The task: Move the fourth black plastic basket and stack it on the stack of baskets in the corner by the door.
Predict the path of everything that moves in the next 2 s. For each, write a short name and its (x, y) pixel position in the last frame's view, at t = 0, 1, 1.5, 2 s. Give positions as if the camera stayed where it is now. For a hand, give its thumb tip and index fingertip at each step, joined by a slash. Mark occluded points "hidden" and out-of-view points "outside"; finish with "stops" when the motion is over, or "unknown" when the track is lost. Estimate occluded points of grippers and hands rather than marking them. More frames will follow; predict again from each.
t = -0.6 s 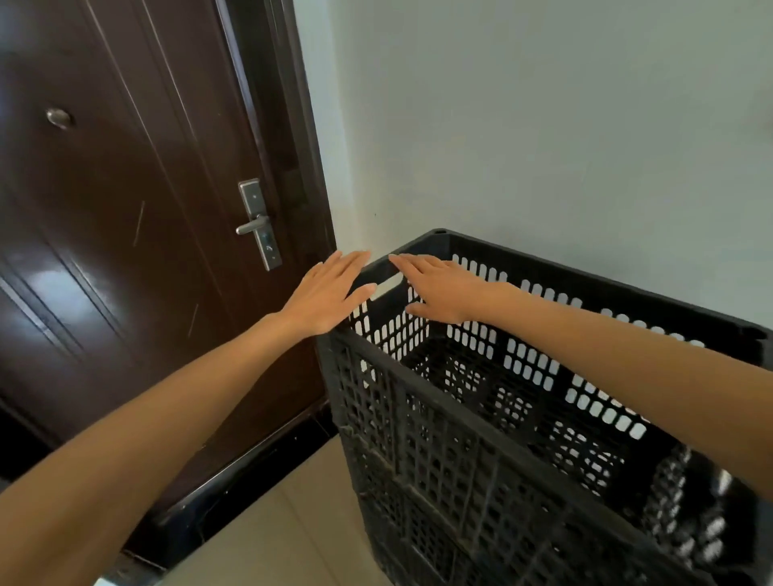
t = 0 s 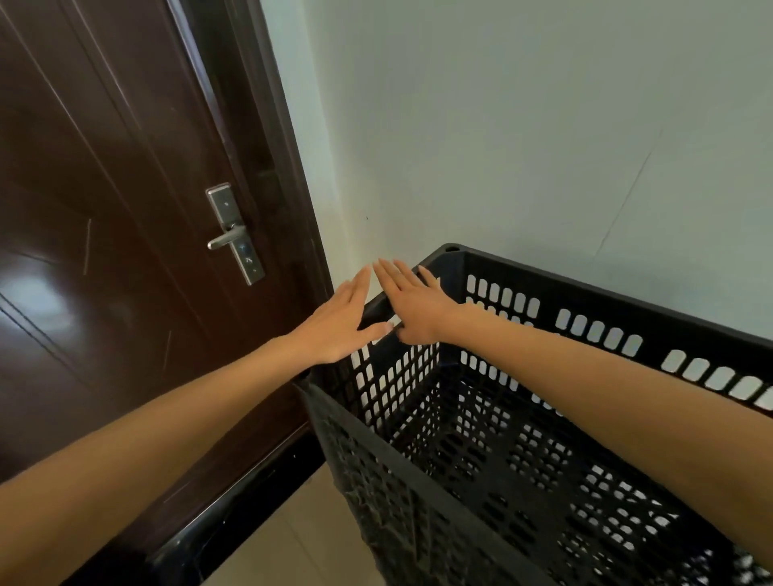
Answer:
left hand: (393, 326)/(368, 265) (541, 303)/(586, 236) (551, 323)/(603, 273) (515, 300)/(552, 246)
right hand: (398, 329)/(379, 260) (608, 318)/(621, 241) (604, 334)/(616, 285) (597, 354)/(626, 283)

